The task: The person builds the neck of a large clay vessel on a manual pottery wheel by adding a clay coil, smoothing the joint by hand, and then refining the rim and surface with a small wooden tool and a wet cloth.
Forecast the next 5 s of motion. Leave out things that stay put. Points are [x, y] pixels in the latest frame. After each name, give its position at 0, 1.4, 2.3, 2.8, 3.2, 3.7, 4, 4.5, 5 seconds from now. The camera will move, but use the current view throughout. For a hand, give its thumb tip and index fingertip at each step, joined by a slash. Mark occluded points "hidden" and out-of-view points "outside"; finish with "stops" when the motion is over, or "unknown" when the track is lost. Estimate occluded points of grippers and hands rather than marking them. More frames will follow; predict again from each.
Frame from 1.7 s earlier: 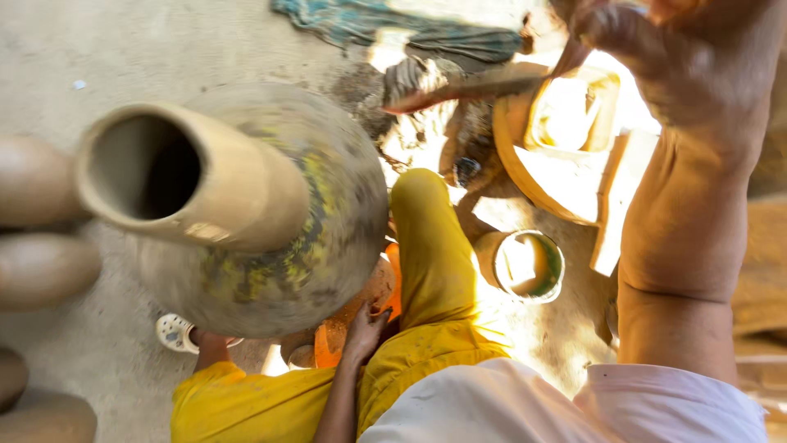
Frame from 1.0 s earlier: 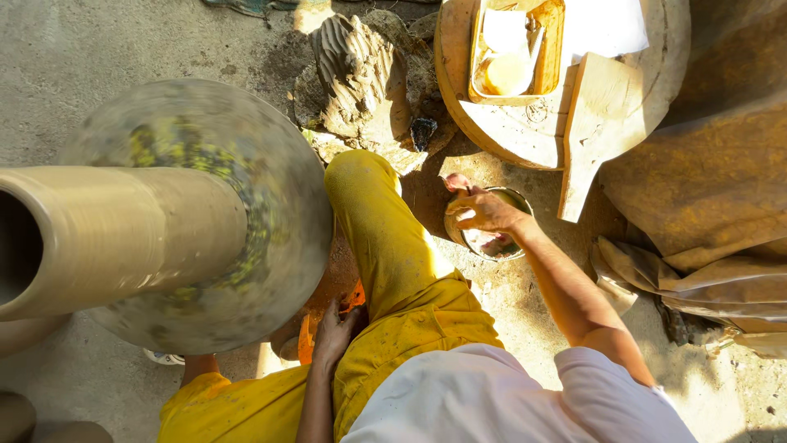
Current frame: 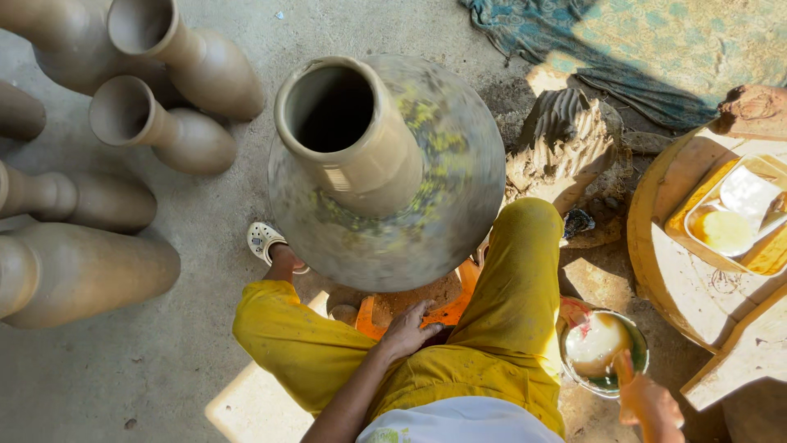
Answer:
flat wooden rib tool: [623, 367] [430, 114] [427, 115] [430, 115] [432, 112] [429, 101] stops
left hand: [441, 328]/[431, 300] [399, 60]/[375, 101] [396, 59]/[386, 78] [406, 67]/[391, 91] [408, 64]/[403, 90] [409, 67]/[401, 87] [411, 65]/[403, 96] [409, 66]/[401, 99] [409, 63]/[404, 104]
right hand: [620, 375]/[639, 381] [430, 124]/[422, 101] [427, 119]/[421, 102] [430, 120]/[423, 99] [434, 116]/[426, 95] [429, 113]/[426, 93] stops

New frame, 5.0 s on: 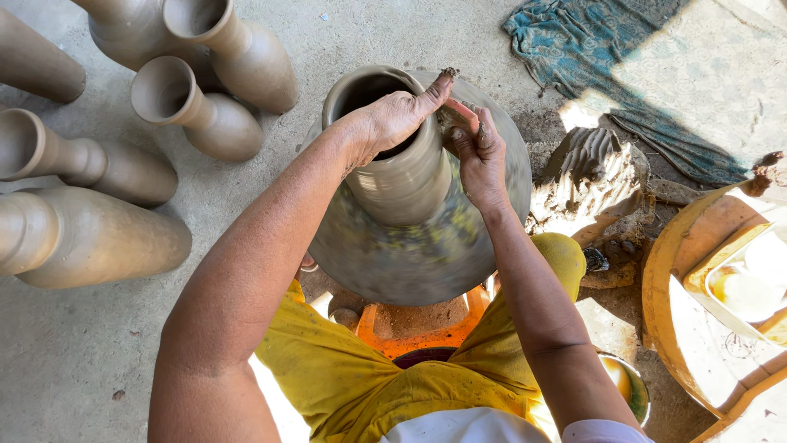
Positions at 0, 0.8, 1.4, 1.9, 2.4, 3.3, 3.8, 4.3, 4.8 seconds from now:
flat wooden rib tool: [459, 117] [461, 116] [462, 115] [462, 120] [464, 122] [459, 127] [463, 128] [461, 130] [460, 134]
left hand: [448, 82]/[435, 120] [458, 85]/[442, 119] [456, 81]/[441, 112] [463, 91]/[465, 127] [469, 91]/[442, 139] [468, 93]/[464, 138] [475, 96]/[467, 141] [473, 95]/[464, 140] [464, 94]/[415, 146]

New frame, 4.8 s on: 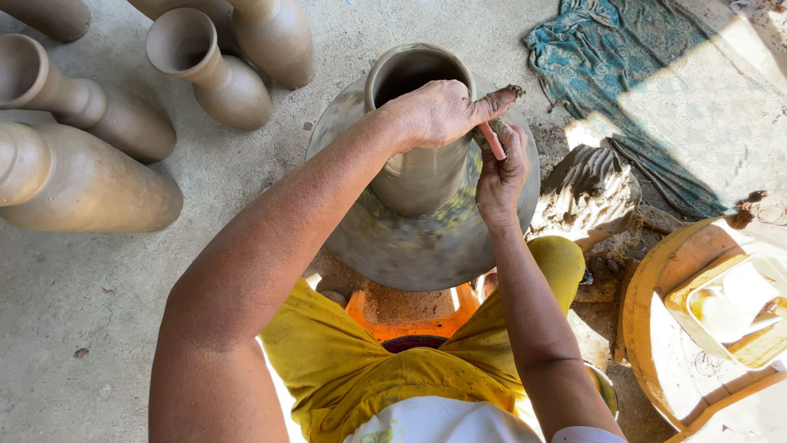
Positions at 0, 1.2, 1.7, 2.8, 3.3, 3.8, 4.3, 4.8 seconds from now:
left hand: [509, 99]/[446, 143] [328, 215]/[305, 233] [338, 244]/[327, 254] [445, 319]/[441, 308] [453, 326]/[446, 309] [525, 74]/[491, 89] [511, 68]/[489, 121] [522, 80]/[498, 141]
right hand: [483, 144]/[486, 121] [488, 154]/[490, 143] [486, 158]/[483, 141] [484, 149]/[484, 130] [485, 152]/[488, 129] [483, 145]/[489, 124] [479, 144]/[487, 120] [486, 144]/[494, 120]

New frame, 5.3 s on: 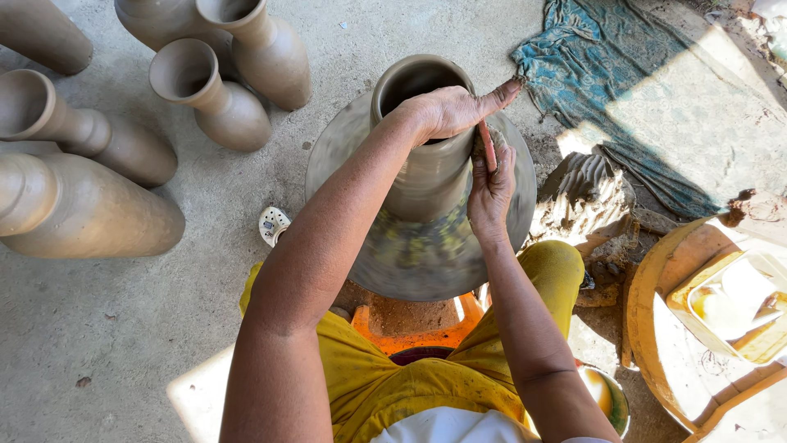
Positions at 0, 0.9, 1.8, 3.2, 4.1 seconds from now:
flat wooden rib tool: [487, 146] [484, 154] [477, 155] [572, 419] [521, 375]
round manual pottery wheel: [421, 192] [421, 192] [421, 192] [415, 184] [355, 134]
left hand: [514, 95]/[485, 144] [513, 94]/[475, 124] [510, 90]/[458, 129] [314, 212]/[299, 205] [292, 226]/[275, 235]
right hand: [477, 156]/[485, 134] [479, 163]/[487, 140] [468, 164]/[479, 137] [579, 401]/[579, 399] [529, 361]/[538, 368]

